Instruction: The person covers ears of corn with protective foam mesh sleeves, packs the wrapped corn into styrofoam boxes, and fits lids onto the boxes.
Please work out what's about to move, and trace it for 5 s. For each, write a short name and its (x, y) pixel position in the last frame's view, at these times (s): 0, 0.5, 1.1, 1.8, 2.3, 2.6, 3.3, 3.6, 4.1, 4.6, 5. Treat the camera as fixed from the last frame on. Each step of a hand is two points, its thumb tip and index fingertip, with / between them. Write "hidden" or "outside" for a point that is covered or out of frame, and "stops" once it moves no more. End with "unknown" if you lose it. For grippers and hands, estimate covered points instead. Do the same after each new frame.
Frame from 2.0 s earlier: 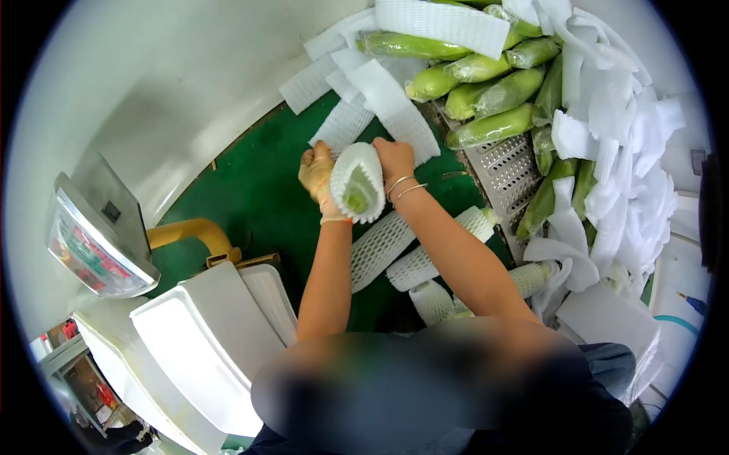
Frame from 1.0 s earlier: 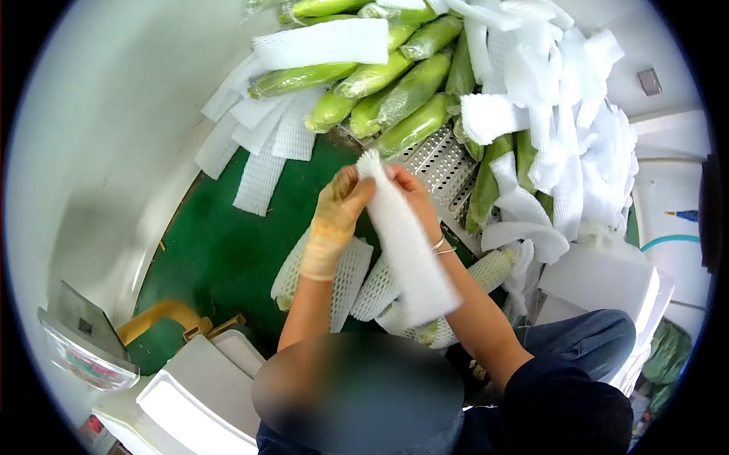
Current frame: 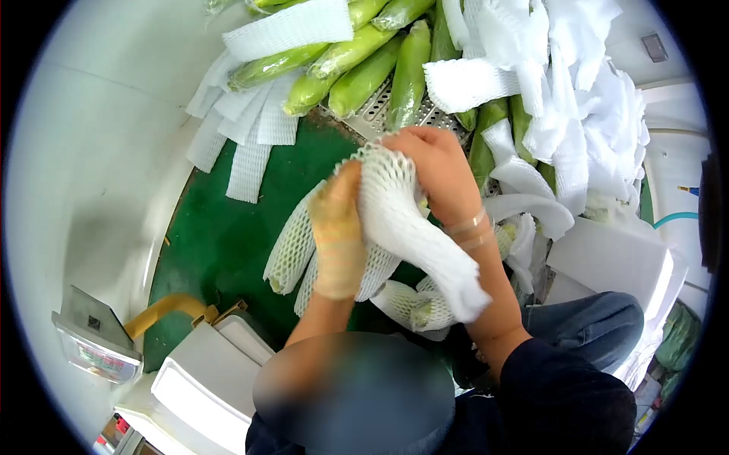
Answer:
ear of corn: (392, 116) (375, 141) (289, 193) (277, 201) stops
white foam mesh sleeve: (412, 231) (375, 147) (288, 195) (277, 204) stops
ear of corn: (483, 142) (483, 142) (483, 142) (483, 142) (483, 142) (483, 142) (483, 142) (506, 176) (489, 214) (450, 224) (457, 251)
white foam mesh sleeve: hidden hidden hidden hidden (514, 325) (583, 281) (495, 197) (513, 247) (500, 224) (471, 226) (467, 252)
white foam mesh sleeve: hidden hidden (508, 164) (508, 164) (508, 164) (508, 164) (508, 164) (508, 164) (508, 164) (511, 157) (502, 233)
white foam mesh sleeve: (530, 210) (530, 210) (530, 210) (481, 227) (536, 219) (557, 226) hidden hidden hidden hidden hidden
white foam mesh sleeve: hidden hidden hidden (604, 213) (587, 154) (587, 154) (587, 154) (587, 154) (587, 154) hidden hidden
left hand: (358, 179)/(366, 174) (357, 155)/(360, 141) (293, 211)/(270, 179) (547, 260)/(539, 228) (504, 228)/(497, 214) (573, 213)/(570, 167) (467, 149)/(455, 151) (498, 205)/(489, 205) (444, 212)/(443, 203) (417, 255)/(385, 217) (390, 205)/(377, 178)
right hand: (389, 148)/(386, 157) (375, 185)/(375, 200) (569, 183)/(550, 164) (662, 195)/(669, 177) (503, 282)/(496, 275) (571, 237)/(566, 228) (497, 180)/(490, 184) (528, 224)/(519, 231) (481, 203)/(472, 208) (498, 176)/(504, 166) (504, 170)/(498, 151)

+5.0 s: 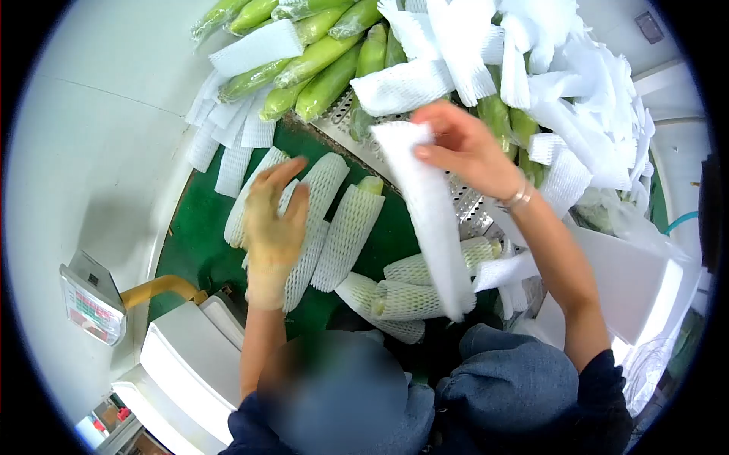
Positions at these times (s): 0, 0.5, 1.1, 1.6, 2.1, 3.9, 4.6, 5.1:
ear of corn: (367, 80) (367, 80) (423, 228) (382, 220) (448, 275) (257, 201) stops
white foam mesh sleeve: (427, 216) (358, 107) (402, 306) (382, 223) (442, 276) (256, 205) stops
ear of corn: hidden hidden hidden hidden (390, 74) (386, 79) (431, 199) (431, 162)
white foam mesh sleeve: hidden hidden hidden hidden hidden (367, 98) (409, 275) (419, 172)
left hand: (311, 188)/(300, 166) (356, 92)/(352, 94) (418, 234)/(432, 241) (365, 167)/(364, 181) (408, 298)/(417, 236) (362, 104)/(353, 97) (390, 216)/(407, 206) (393, 144)/(395, 141)
right hand: (420, 149)/(416, 131) (388, 97)/(378, 93) (453, 241)/(450, 237) (392, 173)/(392, 178) (368, 278)/(366, 259) (401, 100)/(387, 105) (439, 214)/(440, 210) (423, 183)/(411, 196)

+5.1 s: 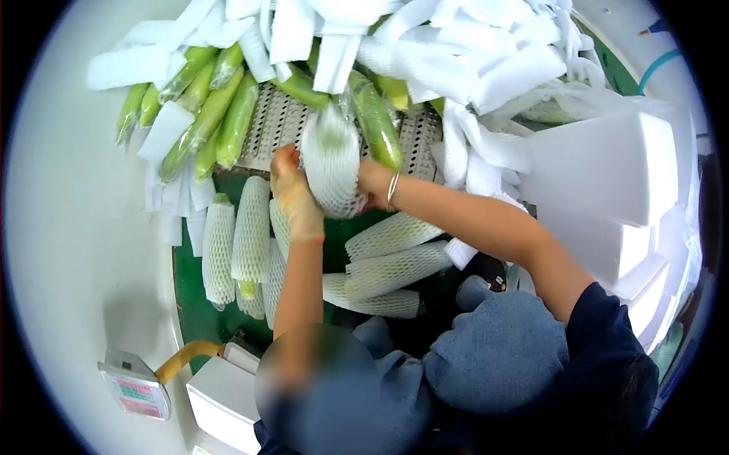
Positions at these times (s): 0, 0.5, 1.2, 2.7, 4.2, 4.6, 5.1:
ear of corn: (222, 246) (222, 246) (222, 246) (222, 246) (222, 246) (222, 246) (221, 224)
white foam mesh sleeve: (222, 247) (222, 247) (222, 247) (222, 247) (222, 247) (222, 247) (221, 224)
ear of corn: (219, 250) (219, 250) (219, 250) (217, 236) (260, 416) (260, 404) hidden
white foam mesh sleeve: (219, 254) (219, 254) (219, 254) (216, 237) (261, 417) (260, 405) hidden
ear of corn: (333, 148) (336, 226) (327, 241) stops
white foam mesh sleeve: (333, 162) (336, 226) (327, 241) stops
ear of corn: (375, 122) (375, 122) (364, 97) (378, 135) (236, 403) (245, 400) hidden
white foam mesh sleeve: (458, 142) (494, 116) (391, 127) (375, 144) (238, 404) (245, 400) hidden
left hand: (289, 153)/(296, 147) (349, 264)/(309, 227) (348, 132)/(346, 138) (206, 232)/(175, 226) (259, 433)/(256, 424) (251, 427)/(229, 421) (230, 246)/(210, 237)
right hand: (341, 169)/(337, 186) (456, 109)/(469, 85) (410, 121)/(401, 131) (357, 147)/(360, 140) (243, 423)/(229, 398) (279, 420)/(260, 404) (264, 302)/(295, 285)

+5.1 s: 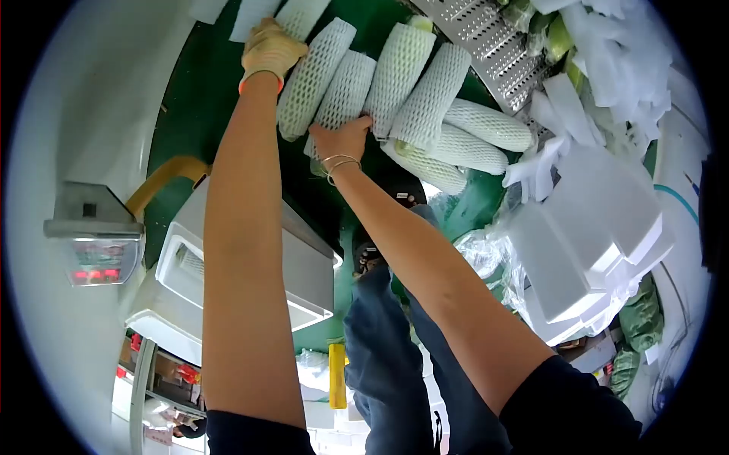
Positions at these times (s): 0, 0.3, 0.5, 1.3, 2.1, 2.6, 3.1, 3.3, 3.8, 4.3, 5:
corn ear in foam mesh sleeve: (343, 100) (349, 107) (352, 107) (220, 270) (233, 264) stops
ear of corn: (298, 16) (275, 84) (298, 93) (199, 289) (209, 289) stops
white foam mesh sleeve: (298, 16) (275, 84) (298, 93) (199, 289) (209, 289) stops
clear ice pack: hidden hidden hidden hidden hidden hidden (191, 262) (180, 342) (282, 298) stops
left hand: (301, 46)/(269, 25) (287, 85)/(281, 76) (298, 103)/(304, 93) (202, 310)/(174, 305) (301, 366)/(284, 363) (296, 364)/(288, 356) (279, 372)/(276, 362) (286, 367)/(289, 359) (290, 365)/(297, 357) (292, 326)/(279, 320) (246, 296)/(243, 289)
right hand: (314, 126)/(358, 119) (330, 130)/(357, 109) (333, 132)/(344, 110) (230, 305)/(205, 297) (219, 346)/(191, 340) (188, 370)/(176, 369) (184, 291)/(175, 284) (184, 380)/(170, 368) (271, 371)/(247, 364) (503, 326)/(506, 315) (290, 290)/(292, 265)

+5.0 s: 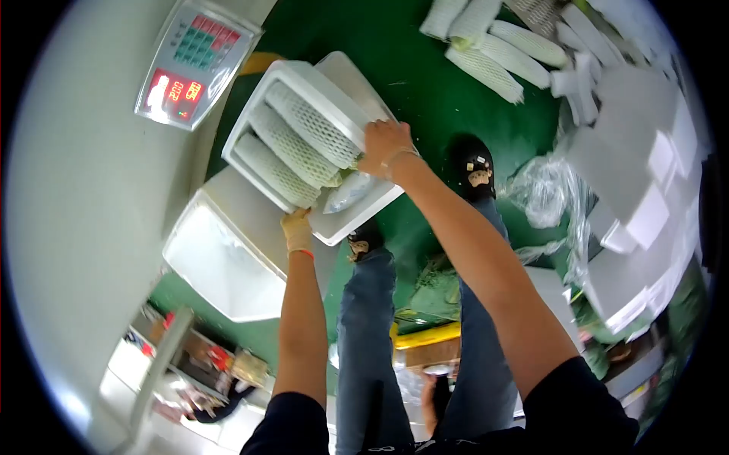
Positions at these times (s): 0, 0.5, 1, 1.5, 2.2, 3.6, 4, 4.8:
white styrofoam box: (313, 151) (563, 339) (547, 431) (557, 424) stops
white styrofoam box: (621, 193) (621, 193) (621, 193) (621, 193) (606, 208) (574, 274) (564, 247) (552, 243)
white styrofoam box: (644, 125) (644, 125) (644, 125) (644, 125) (651, 113) (618, 218) (615, 195) (594, 191)
left hand: (306, 212)/(304, 207) (512, 379)/(512, 363) (545, 439)/(550, 432) (550, 439)/(575, 418) (684, 172)/(682, 156) (644, 274)/(623, 273) (632, 264)/(612, 250) (624, 173)/(616, 140)
right hand: (366, 155)/(371, 132) (518, 407)/(534, 397) (506, 445)/(505, 441) outside (639, 236)/(644, 230) (616, 349)/(612, 339) (606, 323)/(597, 318) (596, 333)/(606, 326)

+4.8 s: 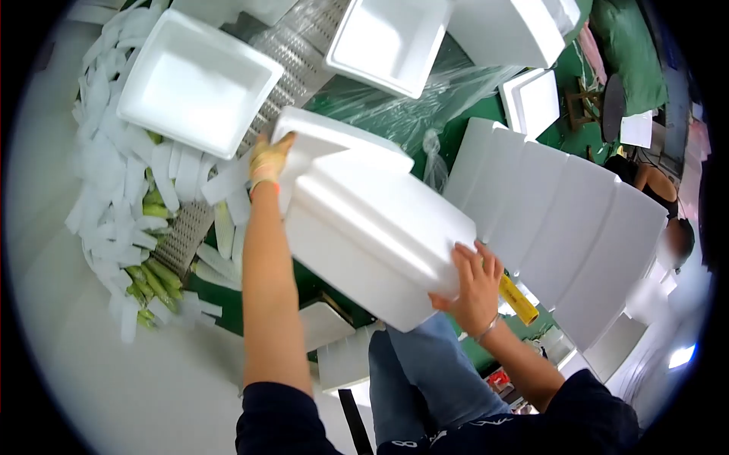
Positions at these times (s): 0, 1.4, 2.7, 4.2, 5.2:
white styrofoam box: (376, 239) (433, 249) (457, 228) (364, 90) (364, 90)
white styrofoam box: (336, 142) (295, 145) (323, 110) (322, 201) (322, 201)
left hand: (292, 134)/(265, 136) (336, 310)/(309, 286) (344, 291)/(315, 242) outside unknown
right hand: (439, 296)/(457, 256) (540, 291)/(532, 270) (571, 336)/(557, 303) outside outside

